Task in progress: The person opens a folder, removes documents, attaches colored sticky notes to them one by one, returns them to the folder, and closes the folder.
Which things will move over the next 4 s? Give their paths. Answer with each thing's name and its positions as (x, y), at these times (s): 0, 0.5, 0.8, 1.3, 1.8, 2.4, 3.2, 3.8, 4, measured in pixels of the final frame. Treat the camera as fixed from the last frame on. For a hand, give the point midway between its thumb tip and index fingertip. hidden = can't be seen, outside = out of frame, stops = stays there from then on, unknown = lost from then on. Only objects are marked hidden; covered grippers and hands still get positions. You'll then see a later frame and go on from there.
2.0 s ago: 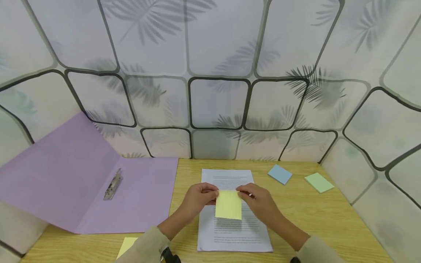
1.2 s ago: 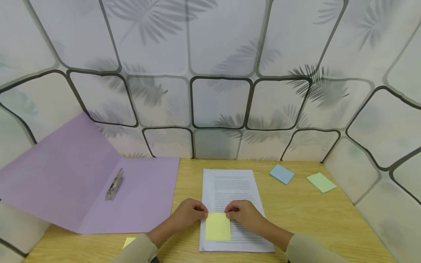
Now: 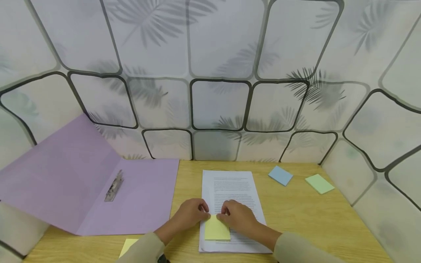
blue sticky note pad: (281, 175) (281, 175) (281, 175) (281, 175) (281, 175) (278, 174) (279, 176) (265, 180) (248, 189)
right hand: (220, 216) (224, 213) (229, 215) (229, 215) (236, 203) (278, 172) (282, 174) (271, 173) (255, 180)

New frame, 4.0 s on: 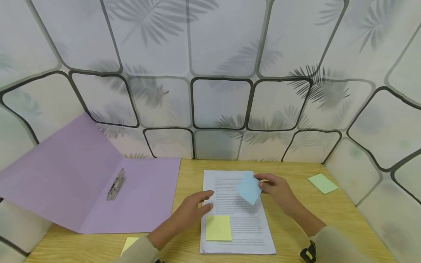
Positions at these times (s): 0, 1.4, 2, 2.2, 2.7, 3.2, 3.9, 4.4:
blue sticky note pad: (249, 188) (228, 210) (229, 215) (228, 216) (226, 213) (223, 212) (218, 208) (209, 207)
blue sticky note: hidden hidden hidden (229, 209) (230, 207) (230, 206) (233, 200) (240, 197)
left hand: (214, 198) (219, 199) (223, 201) (222, 202) (219, 200) (215, 200) (207, 197) (198, 197)
right hand: (257, 180) (231, 206) (226, 205) (227, 207) (229, 204) (232, 201) (240, 199) (248, 196)

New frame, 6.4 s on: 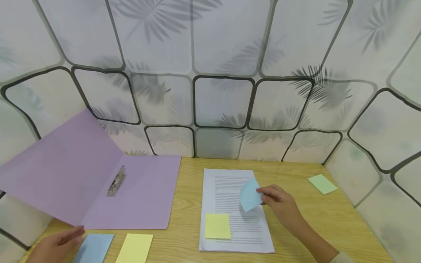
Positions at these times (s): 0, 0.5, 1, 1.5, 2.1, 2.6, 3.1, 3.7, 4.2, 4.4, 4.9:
blue sticky note: (250, 195) (240, 197) (233, 200) (232, 202) (240, 203) stops
left hand: (88, 231) (185, 196) (226, 187) (226, 190) (231, 190) (232, 188) (233, 192) (232, 192) (232, 192) (233, 191) (230, 189)
right hand: (258, 193) (247, 195) (235, 202) (235, 201) (245, 189) (248, 189) (248, 194) (247, 194) (245, 191) (242, 190) (251, 191)

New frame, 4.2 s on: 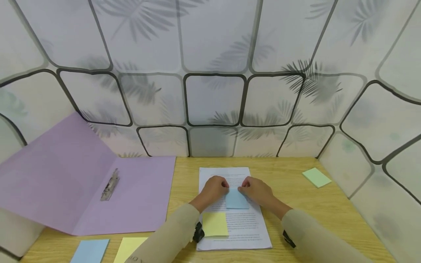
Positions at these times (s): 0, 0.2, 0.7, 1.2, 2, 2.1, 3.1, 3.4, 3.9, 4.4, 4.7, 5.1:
top printed white page: (233, 214) (233, 214) (233, 214) (233, 214) (233, 214) (233, 212) (233, 209) (228, 200) (213, 187) (188, 177) (174, 177) (159, 180)
left hand: (228, 190) (229, 189) (225, 188) (230, 208) (227, 245) (227, 242) (223, 225) (218, 214) (198, 197) (165, 190) (146, 194) (130, 200)
right hand: (241, 188) (238, 188) (247, 188) (246, 188) (253, 193) (253, 193) (254, 193) (255, 192) (254, 195) stops

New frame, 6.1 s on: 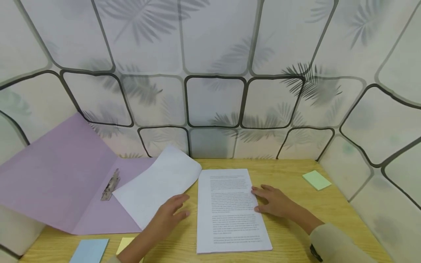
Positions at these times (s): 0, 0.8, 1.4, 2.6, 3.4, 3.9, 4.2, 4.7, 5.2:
green sticky note pad: (317, 180) (317, 180) (312, 178) (299, 184) (238, 199) (229, 209) stops
left hand: (189, 204) (202, 219) (202, 221) (203, 220) (229, 199) (220, 196) (221, 195) (218, 195) (218, 197)
right hand: (252, 199) (270, 179) (313, 177) (302, 175) (246, 191) (238, 198) (235, 203) (230, 205) (225, 210)

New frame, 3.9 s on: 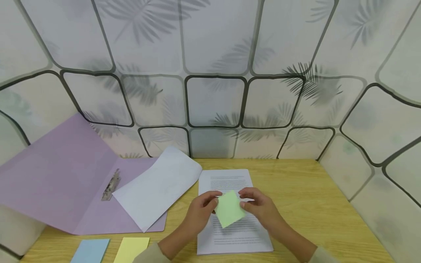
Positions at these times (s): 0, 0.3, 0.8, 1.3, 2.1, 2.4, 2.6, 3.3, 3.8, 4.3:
green sticky note pad: (230, 209) (228, 211) (226, 209) (226, 209) (227, 217) (226, 216) (226, 214) (221, 210) (216, 208) (178, 219)
green sticky note: hidden hidden hidden hidden hidden (227, 208) (228, 207) (231, 201) (237, 196) (245, 193)
left hand: (220, 195) (222, 195) (219, 194) (218, 196) (223, 202) (220, 201) (219, 201) (213, 198) (207, 197) (169, 206)
right hand: (239, 198) (235, 203) (230, 204) (226, 210) (227, 205) (229, 208) (230, 208) (237, 202) (245, 196) (252, 193)

